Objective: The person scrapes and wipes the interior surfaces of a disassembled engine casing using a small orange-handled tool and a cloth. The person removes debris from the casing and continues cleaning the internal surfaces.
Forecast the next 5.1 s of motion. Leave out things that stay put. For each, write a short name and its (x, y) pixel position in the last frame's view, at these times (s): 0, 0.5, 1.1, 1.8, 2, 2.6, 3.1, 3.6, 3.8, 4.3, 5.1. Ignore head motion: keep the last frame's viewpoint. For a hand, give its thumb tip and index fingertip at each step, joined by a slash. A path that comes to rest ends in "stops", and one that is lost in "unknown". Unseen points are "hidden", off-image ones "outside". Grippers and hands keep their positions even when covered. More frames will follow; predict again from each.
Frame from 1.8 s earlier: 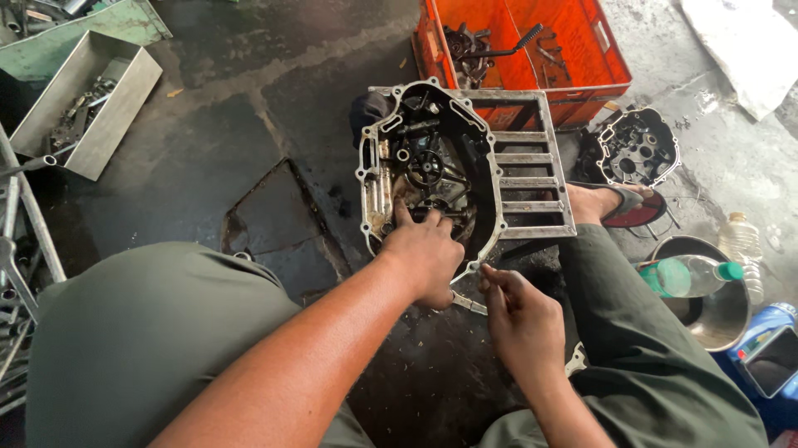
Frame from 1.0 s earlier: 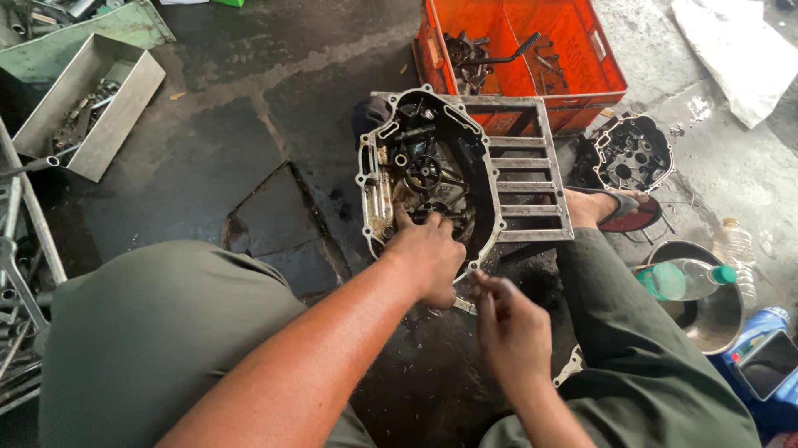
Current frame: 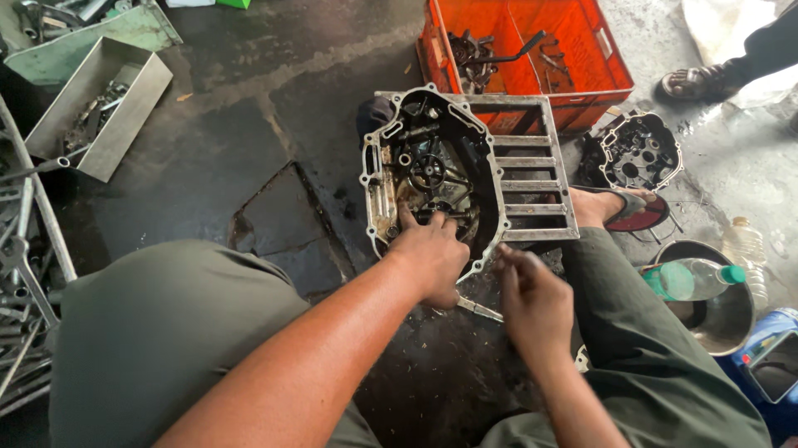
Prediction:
large open metal engine casing: (433, 182) (434, 184) (435, 182) (433, 182) (434, 180) (420, 191) (425, 197) (415, 197) (404, 204) stops
small orange-handled scraper: (500, 253) (486, 280) (486, 275) (481, 271) (480, 273) (498, 249) (481, 285) (495, 263) (500, 245) (501, 263) (503, 271)
left hand: (446, 297)/(442, 262) (441, 297)/(444, 262) (443, 295)/(444, 261) (446, 298)/(446, 259) (448, 295)/(447, 258) (452, 333)/(460, 240) (446, 317)/(473, 237) (464, 309)/(469, 226) (448, 305)/(470, 217) (439, 290)/(470, 219) (441, 289)/(468, 221)
right hand: (502, 268)/(499, 257) (493, 284)/(490, 269) (493, 284)/(490, 269) (487, 276)/(488, 264) (484, 281)/(484, 269) (500, 263)/(503, 250) (490, 291)/(488, 276) (498, 275)/(498, 267) (509, 261)/(508, 248) (506, 283)/(504, 268) (510, 286)/(509, 274)

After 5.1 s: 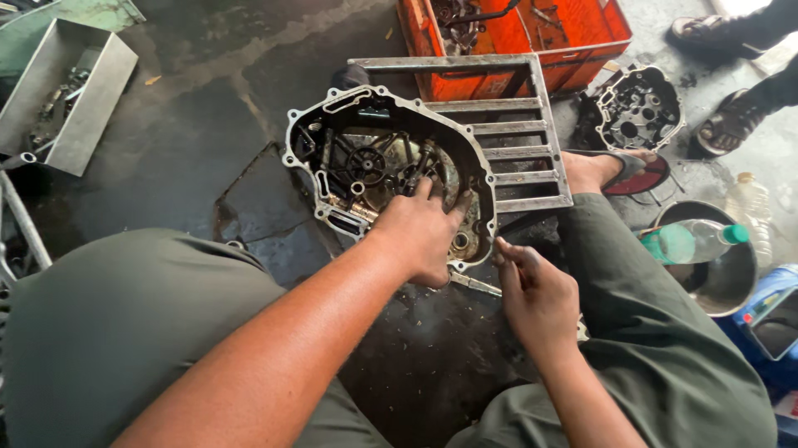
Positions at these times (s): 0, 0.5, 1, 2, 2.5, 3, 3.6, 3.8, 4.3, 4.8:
small orange-handled scraper: (496, 245) (498, 254) (491, 261) (489, 251) (488, 251) (500, 245) (487, 242) (486, 241) (494, 231) (487, 240)
left hand: (433, 267)/(459, 194) (438, 266)/(462, 192) (438, 263)/(459, 194) (457, 262)/(459, 183) (470, 264)/(458, 175) (449, 276)/(461, 185) (439, 263)/(471, 188) stops
right hand: (504, 261)/(503, 248) (507, 263)/(504, 246) (501, 268)/(499, 252) (499, 264)/(495, 248) (495, 265)/(493, 249) (508, 254)/(507, 238) (494, 254)/(494, 239) (488, 252)/(488, 240) (490, 249)/(489, 240) (496, 247)/(492, 235)

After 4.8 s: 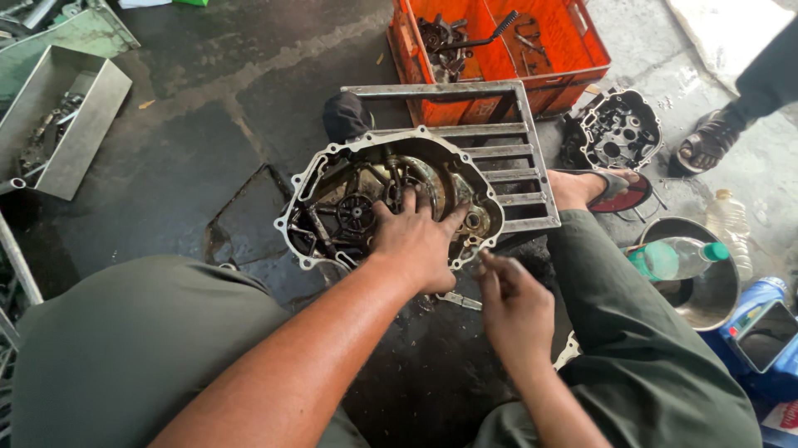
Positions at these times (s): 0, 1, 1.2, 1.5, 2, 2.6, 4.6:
small orange-handled scraper: (480, 258) (469, 260) (484, 237) (472, 248) (465, 259) (461, 268) hidden
right hand: (489, 264)/(485, 252) (473, 265)/(469, 253) (486, 252)/(486, 238) (478, 263)/(474, 248) (472, 266)/(469, 251) (470, 269)/(467, 259) (518, 193)/(511, 184)

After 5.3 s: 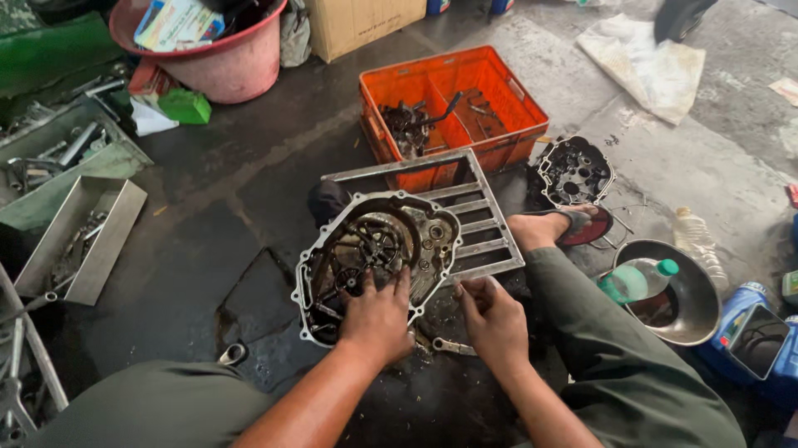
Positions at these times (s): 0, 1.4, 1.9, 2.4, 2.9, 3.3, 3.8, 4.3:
small orange-handled scraper: (458, 286) (439, 323) (435, 324) (430, 318) (437, 309) (441, 307) (432, 313) (433, 306)
left hand: (407, 333)/(403, 265) (405, 332)/(402, 267) (403, 327)/(403, 266) (408, 328)/(401, 267) (404, 330)/(401, 268) (406, 329)/(401, 267) (389, 350)/(414, 268) (406, 342)/(414, 262)
right hand: (459, 289)/(464, 287) (442, 321)/(446, 320) (438, 324)/(444, 327) (433, 321)/(438, 321) (440, 320)/(443, 318) (444, 308)/(446, 310) (437, 316)/(441, 315) (435, 316)/(438, 317)

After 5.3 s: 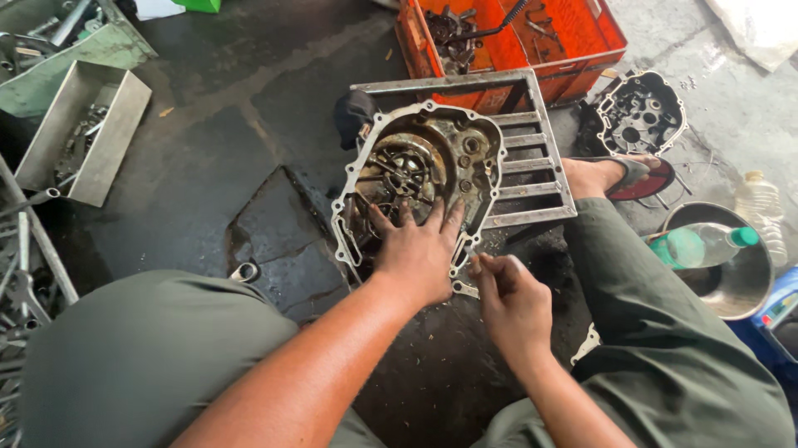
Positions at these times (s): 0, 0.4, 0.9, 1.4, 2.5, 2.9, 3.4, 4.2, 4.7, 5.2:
small orange-handled scraper: (475, 261) (489, 243) hidden hidden (490, 255) (493, 248) (491, 253) (482, 247) (477, 264) (494, 248)
left hand: (444, 276)/(457, 197) (455, 321)/(471, 199) (433, 315)/(477, 200) (457, 261)/(489, 199) (449, 308)/(472, 206) (448, 311)/(473, 208) (447, 314)/(475, 209) (451, 314)/(476, 210) (445, 314)/(476, 212) (443, 315)/(476, 213)
right hand: (477, 266)/(478, 265) (489, 247)/(492, 250) (501, 247)/(506, 244) unknown

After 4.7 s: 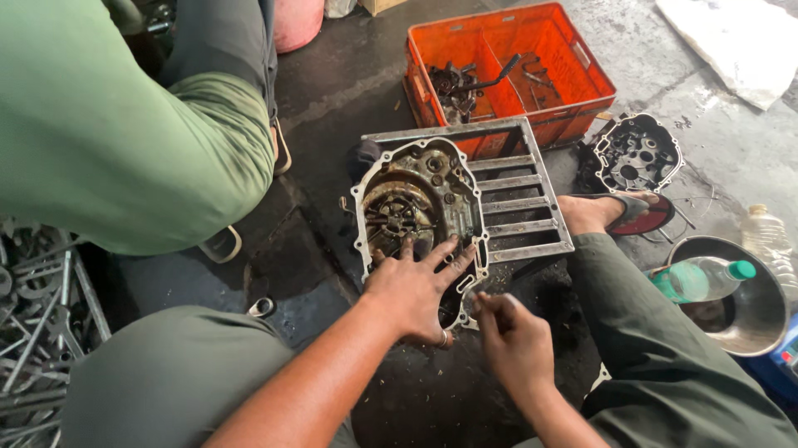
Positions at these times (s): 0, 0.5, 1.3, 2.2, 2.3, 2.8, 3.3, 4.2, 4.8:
small orange-handled scraper: (475, 297) (490, 281) (509, 291) (504, 291) (500, 307) (508, 296) (517, 306) (486, 284) (491, 284)
right hand: (481, 299)/(482, 302) (495, 288)/(498, 285) (490, 287)/(496, 280) (487, 290)/(491, 284) (485, 292)/(488, 285) (491, 293)/(495, 286) (498, 296)/(500, 291) (492, 286)/(493, 283) (494, 293)/(488, 284)

